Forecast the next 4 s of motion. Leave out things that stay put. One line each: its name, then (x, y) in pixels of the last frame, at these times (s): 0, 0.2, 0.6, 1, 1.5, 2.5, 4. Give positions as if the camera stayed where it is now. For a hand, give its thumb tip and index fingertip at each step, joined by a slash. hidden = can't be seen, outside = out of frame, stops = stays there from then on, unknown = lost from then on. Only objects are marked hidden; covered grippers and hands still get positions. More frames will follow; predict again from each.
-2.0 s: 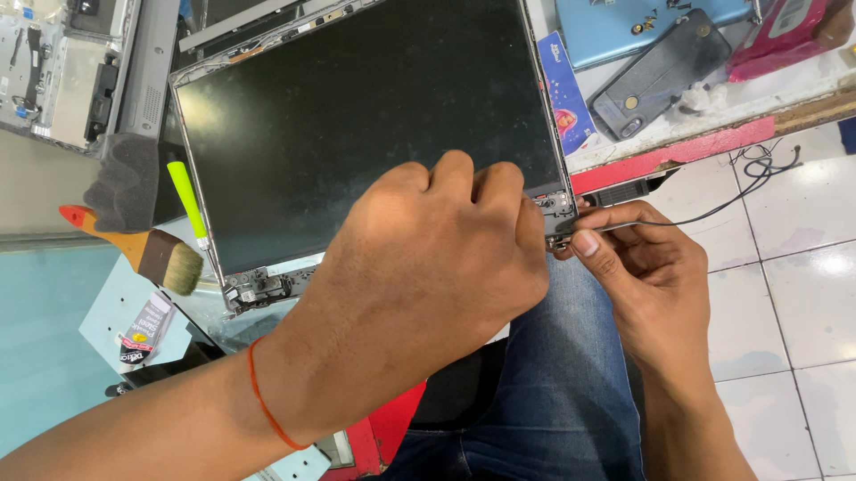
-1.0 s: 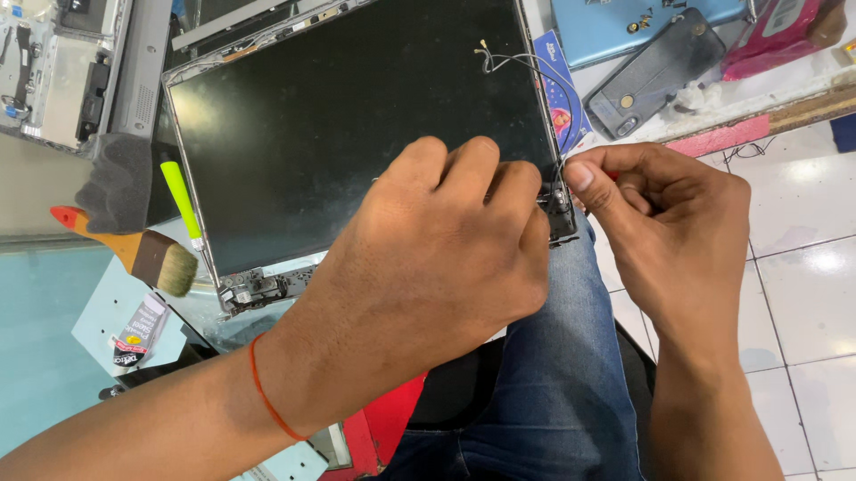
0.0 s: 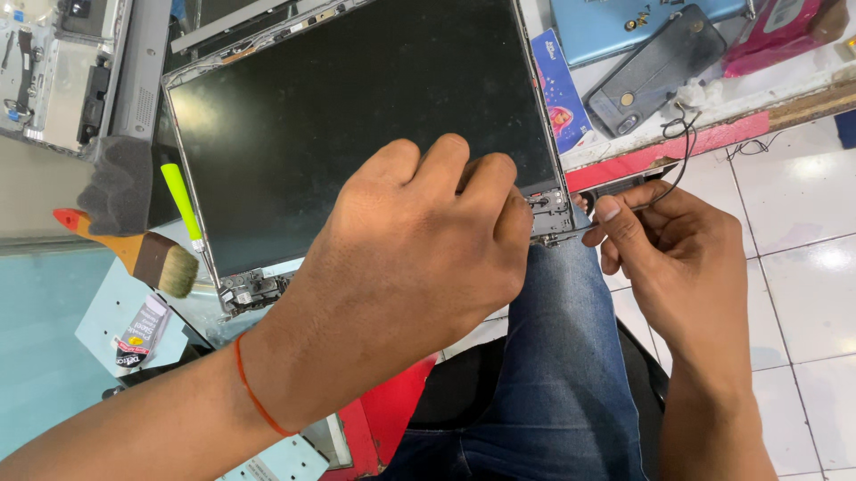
thin metal applicator tool: hidden hidden (396, 135) (395, 142) (388, 132) (362, 130) (363, 131)
left hand: (458, 198)/(455, 265) (454, 193)/(456, 258) (501, 178)/(479, 242) (517, 184)/(482, 250) (492, 168)/(471, 242) (453, 162)/(457, 238) (472, 162)/(456, 227)
right hand: (599, 194)/(602, 221) (590, 199)/(588, 223) (561, 200)/(555, 217) (559, 198)/(557, 230) (561, 199)/(556, 227) (559, 199)/(559, 236) (559, 196)/(565, 236)

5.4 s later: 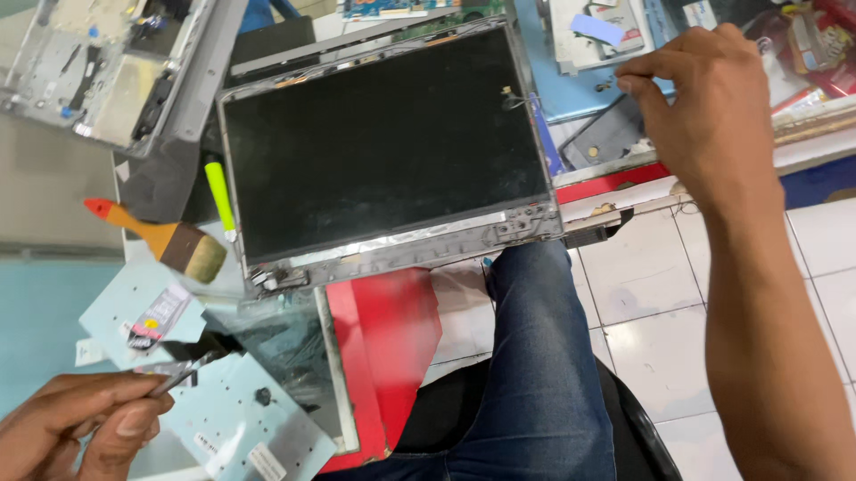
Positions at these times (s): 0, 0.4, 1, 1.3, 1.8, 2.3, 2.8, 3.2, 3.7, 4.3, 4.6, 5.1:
thin metal applicator tool: (174, 381) (188, 435) (216, 406) (212, 419) hidden hidden hidden hidden hidden hidden hidden (245, 393)
left hand: (136, 395)/(150, 384) (152, 449)/(163, 441) (226, 413)/(221, 401) (221, 418)/(219, 406) (291, 371)/(295, 355) (268, 385)/(258, 366) (273, 405)/(251, 374) (321, 368)/(331, 356) (477, 242)/(488, 267) (499, 257)/(508, 262) (505, 239)/(499, 257) (453, 234)/(460, 252)

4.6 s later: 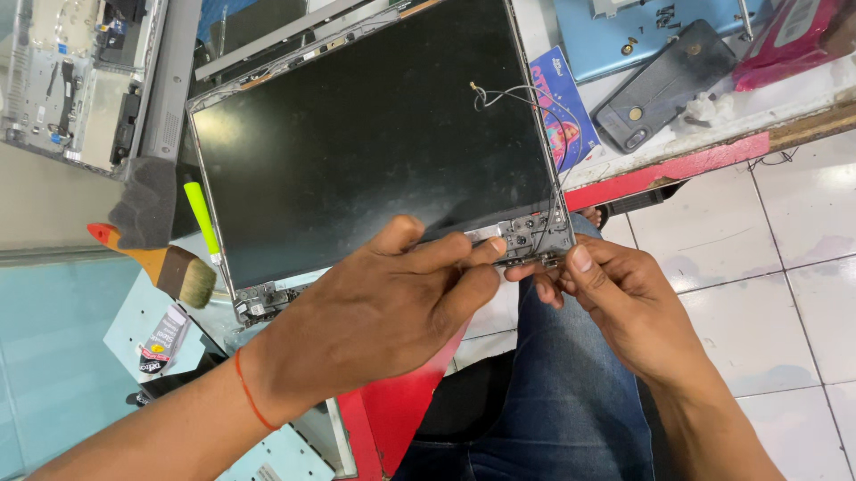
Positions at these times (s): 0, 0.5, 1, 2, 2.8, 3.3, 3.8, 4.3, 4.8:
tiny threaded screw insert: hidden hidden hidden hidden hidden hidden (517, 286) (567, 250) (604, 224)
left hand: (468, 266)/(463, 288) (418, 255)/(428, 274) (501, 239)/(454, 245) (500, 240)/(454, 226) (332, 275)/(353, 301) (345, 304)/(347, 293) (488, 315)/(502, 312) (535, 241)/(494, 295) (508, 238)/(497, 255)
right hand: (573, 250)/(517, 265) (573, 252)/(520, 265) (575, 261)/(546, 292) (603, 231)/(552, 313) (647, 18)/(642, 19) outside (547, 282)/(568, 219) (560, 268)/(589, 165) (606, 234)/(609, 213)

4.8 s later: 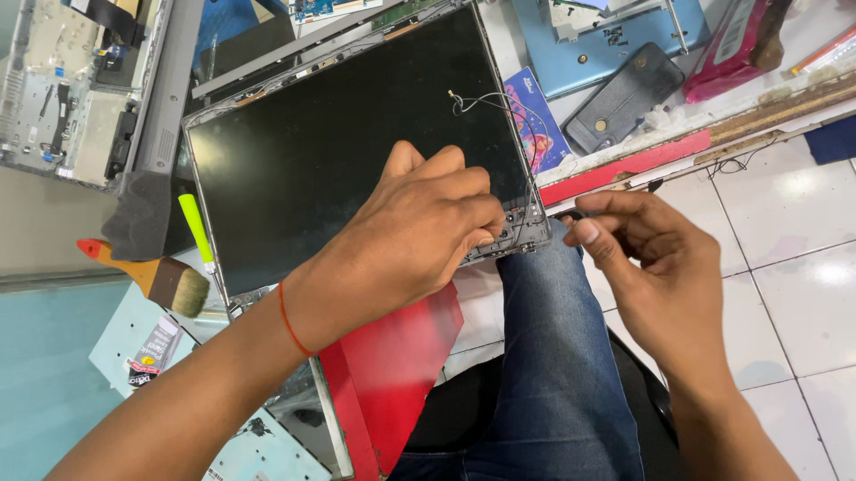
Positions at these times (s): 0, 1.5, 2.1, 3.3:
left hand: (491, 230)/(482, 246) (464, 265)/(495, 254) (462, 270)/(489, 261) (499, 246)/(487, 279)
right hand: (578, 223)/(580, 206) (552, 267)/(518, 263) (556, 269)/(525, 256) (560, 268)/(524, 248)

